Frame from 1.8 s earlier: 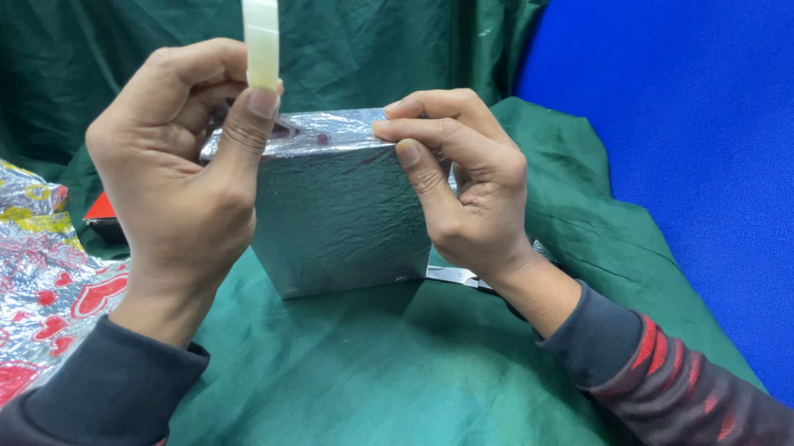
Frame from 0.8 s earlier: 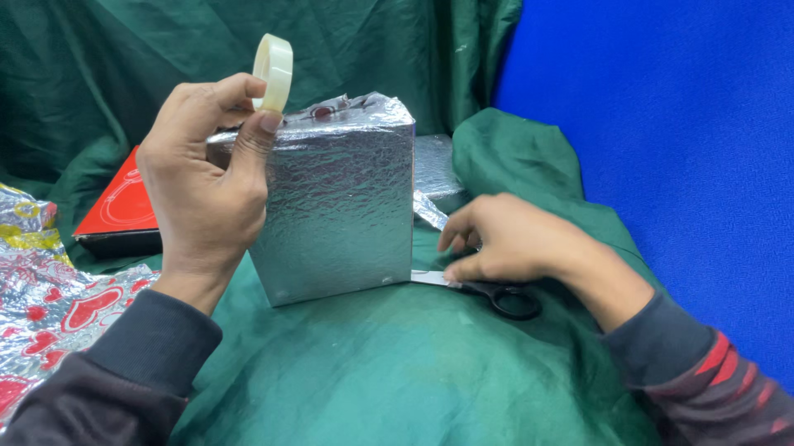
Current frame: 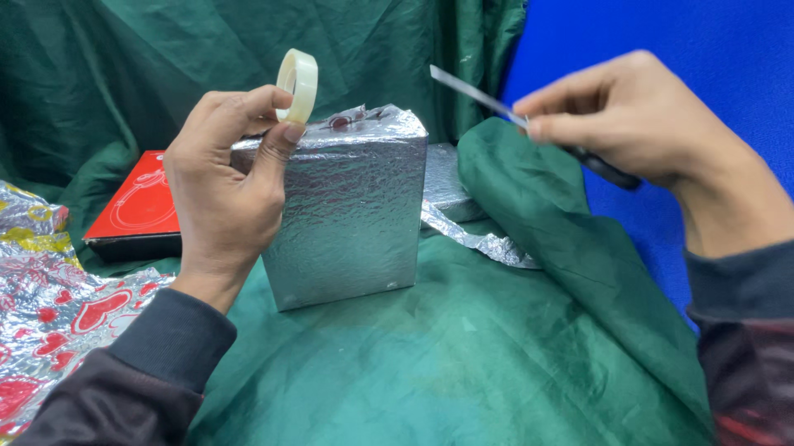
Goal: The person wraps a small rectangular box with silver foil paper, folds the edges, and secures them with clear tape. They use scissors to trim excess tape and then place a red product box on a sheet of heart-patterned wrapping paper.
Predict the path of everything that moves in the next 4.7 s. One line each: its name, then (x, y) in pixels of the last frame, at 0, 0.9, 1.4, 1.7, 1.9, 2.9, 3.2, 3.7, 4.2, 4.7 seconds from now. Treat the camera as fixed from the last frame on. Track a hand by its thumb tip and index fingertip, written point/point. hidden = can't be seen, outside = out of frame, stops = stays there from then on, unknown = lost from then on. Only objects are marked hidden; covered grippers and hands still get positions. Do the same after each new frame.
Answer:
clear tape roll: (296, 87) (284, 77) (239, 56) (243, 82) (326, 162) (349, 266) (353, 276) (356, 287) (351, 277) (348, 285)
black-handled scissors: (533, 128) (358, 120) (382, 120) stops
left hand: (299, 121)/(285, 100) (292, 115)/(276, 100) (257, 94)/(239, 83) (265, 135)/(242, 122) (337, 197)/(326, 181) (337, 270)/(325, 248) (349, 295)/(340, 250) (346, 305)/(332, 280) (336, 292)/(310, 261) (332, 292)/(298, 265)
right hand: (530, 135)/(521, 119) (371, 124)/(352, 110) (371, 67)/(366, 31) (384, 114)/(387, 101) (356, 208)/(358, 178) (370, 269)/(350, 267) (374, 268)/(355, 264) (373, 281)/(356, 274) (372, 283)/(354, 269) (372, 299)/(369, 271)

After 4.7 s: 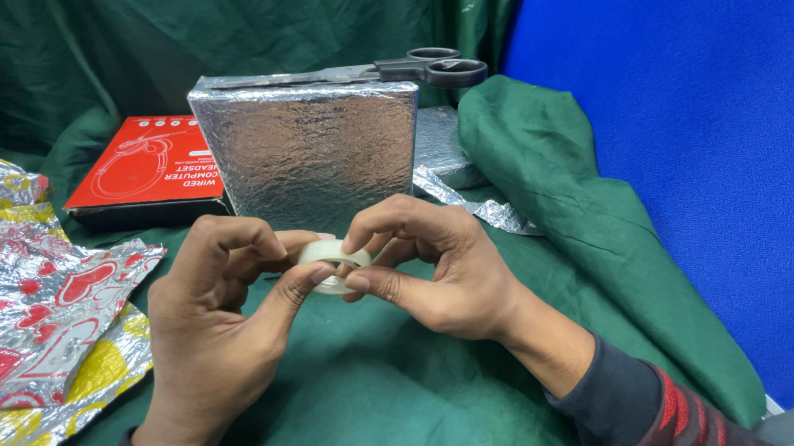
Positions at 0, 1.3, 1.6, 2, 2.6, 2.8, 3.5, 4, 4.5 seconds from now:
clear tape roll: (334, 266) (327, 250) (344, 260) (344, 271) stops
left hand: (317, 273)/(278, 244) (315, 251)/(301, 210) (345, 279)/(331, 227) (340, 289)/(333, 247) (346, 287)/(331, 244) (344, 282)/(325, 252) (343, 283)/(319, 239) (348, 280)/(331, 269) (346, 282)/(324, 264)
right hand: (360, 282)/(357, 250) (344, 269)/(349, 240) (355, 252)/(358, 228) (352, 265)/(350, 246) (358, 257)/(359, 236) stops

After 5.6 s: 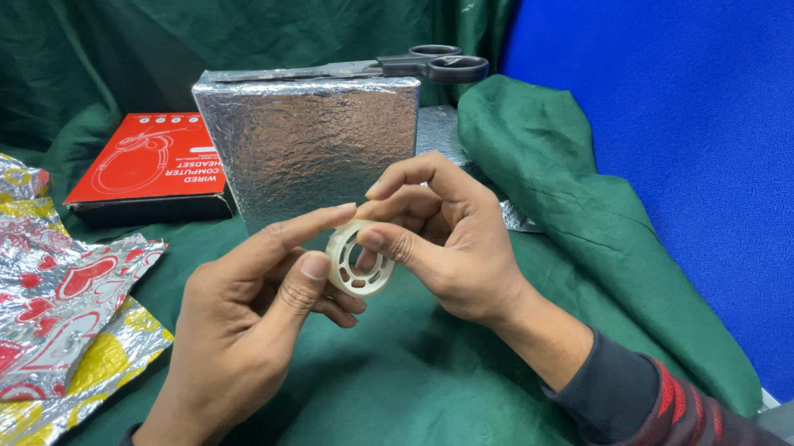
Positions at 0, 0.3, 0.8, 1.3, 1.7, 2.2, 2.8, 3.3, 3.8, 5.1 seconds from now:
silver foil-wrapped box: (310, 160) (310, 160) (310, 160) (310, 160) (310, 160) (310, 160) (310, 160) (311, 175) (317, 174) (315, 184)
clear tape roll: (361, 258) (363, 263) (361, 272) (355, 279) (342, 263) (353, 253) (356, 260) (481, 89) (445, 82) (384, 168)
black-handled scissors: (373, 67) (373, 67) (373, 67) (373, 67) (373, 67) (373, 67) (373, 67) (373, 67) (350, 79) (327, 345)
left hand: (324, 262)/(345, 214) (311, 248)/(319, 206) (325, 261)/(330, 254) (321, 261)/(319, 260) (304, 240)/(300, 243) (296, 218)/(290, 224) (306, 213)/(278, 183) (244, 134)/(244, 70) (248, 147)/(248, 79) (297, 183)/(295, 132)
right hand: (372, 236)/(378, 198) (372, 237)/(388, 202) (368, 241)/(389, 211) (363, 249)/(377, 228) (346, 310)/(347, 267) (337, 266)/(347, 247) (341, 239)/(336, 231) (490, 50)/(483, 44) (450, 37)/(447, 38) (371, 132)/(365, 126)

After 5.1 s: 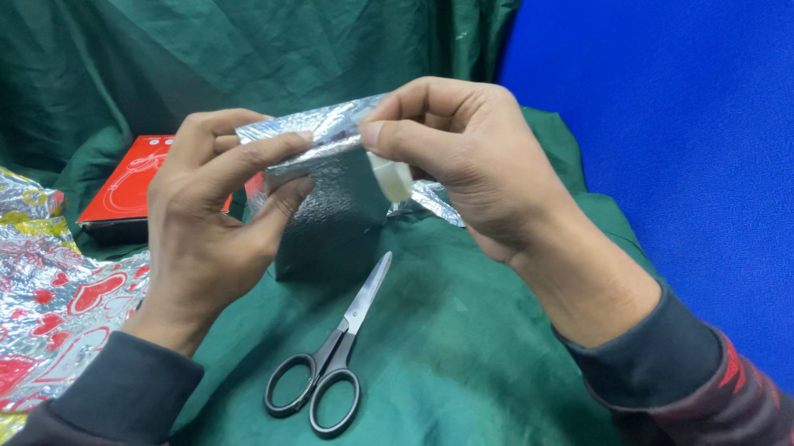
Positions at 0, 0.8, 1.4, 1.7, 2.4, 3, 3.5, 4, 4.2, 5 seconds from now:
silver foil-wrapped box: (325, 188) (327, 208) (339, 209) (337, 206) (334, 208) stops
clear tape roll: (390, 171) (371, 171) (384, 175) (390, 173) (385, 159) (381, 163) (382, 163) (385, 156) (384, 160) (391, 183)
left hand: (308, 188)/(306, 139) (321, 229)/(360, 188) (348, 234)/(381, 207) (335, 236)/(378, 196) (349, 235)/(373, 206) (342, 232)/(370, 201) (345, 229)/(372, 195) (344, 231)/(373, 185) (334, 232)/(375, 193) (328, 218)/(368, 177)
right hand: (377, 137)/(371, 132) (358, 132)/(335, 158) (356, 128)/(357, 187) (359, 165)/(377, 188) (354, 166)/(367, 156) (345, 166)/(363, 165) (352, 167)/(366, 162) (352, 157)/(366, 155) (357, 159)/(367, 161) (373, 180)/(360, 156)

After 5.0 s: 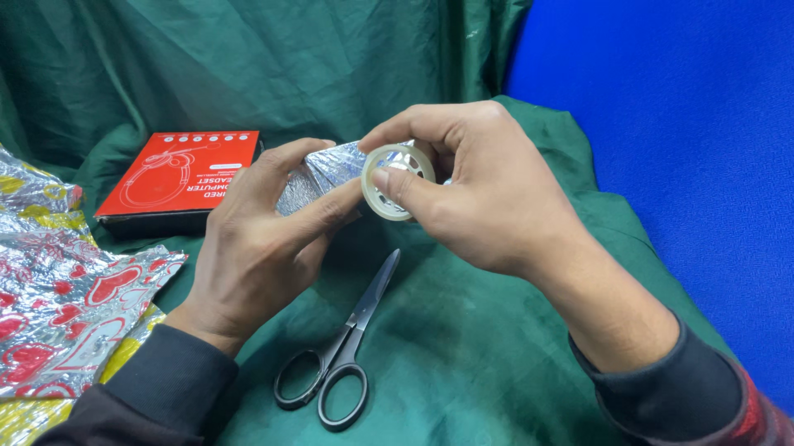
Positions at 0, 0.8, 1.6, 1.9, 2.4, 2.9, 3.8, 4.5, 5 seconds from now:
silver foil-wrapped box: (337, 204) (354, 198) (343, 174) (345, 173) (348, 167) (345, 163) (339, 162) (322, 156) (308, 157)
clear tape roll: (398, 181) (385, 210) (358, 182) (353, 159) (344, 177) (328, 168) (300, 163) (276, 154) (256, 154)
black-handled scissors: (347, 333) (347, 333) (347, 333) (347, 333) (347, 333) (347, 333) (351, 331) (398, 318) (393, 304)
left hand: (335, 216)/(375, 175) (342, 210)/(341, 149) (319, 178)/(310, 121) (321, 156)/(302, 101) (305, 139)/(289, 90) (309, 112)/(288, 86) (285, 116)/(256, 59) (261, 108)/(206, 61) (240, 107)/(197, 82)
right hand: (380, 178)/(367, 155) (379, 208)/(355, 176) (342, 177)/(327, 149) (333, 152)/(330, 110) (325, 166)/(318, 135) (312, 188)/(317, 117) (361, 295)/(342, 277) (409, 355)/(394, 312) (421, 344)/(414, 303)

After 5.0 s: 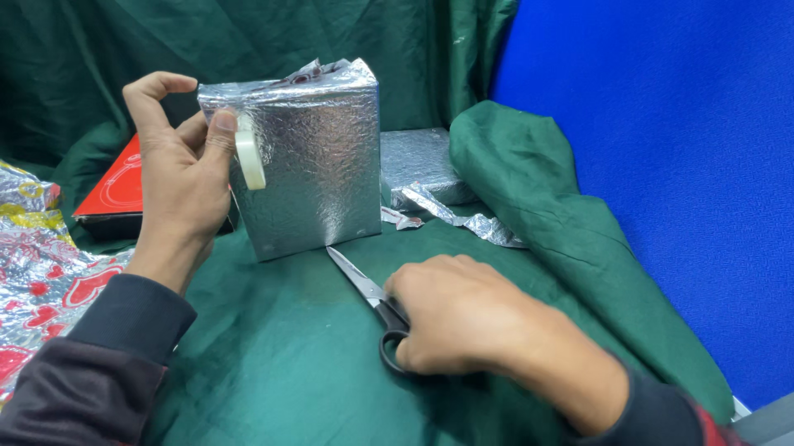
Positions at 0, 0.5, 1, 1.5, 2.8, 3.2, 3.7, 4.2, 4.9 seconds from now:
clear tape roll: (249, 157) (249, 162) (253, 161) (257, 162) (275, 182) (273, 190) (257, 280) (268, 281) (331, 154)
black-handled scissors: (385, 307) (420, 259) (404, 146) (380, 135) (359, 131) (410, 203) (394, 272) (404, 268) (404, 268)
left hand: (235, 111)/(193, 85) (236, 115)/(248, 93) (261, 131)/(250, 83) (266, 135)/(252, 83) (278, 141)/(254, 82) (274, 143)/(249, 86) (246, 109)/(245, 92) (263, 122)/(216, 63) (263, 110)/(224, 107)
right hand: (412, 347)/(406, 306) (479, 281)/(434, 254) (465, 178)/(425, 142) (431, 161)/(399, 134) (411, 160)/(376, 129) (474, 220)/(431, 197) (429, 259)/(401, 247) (284, 300)/(267, 287) (344, 189)/(335, 165)

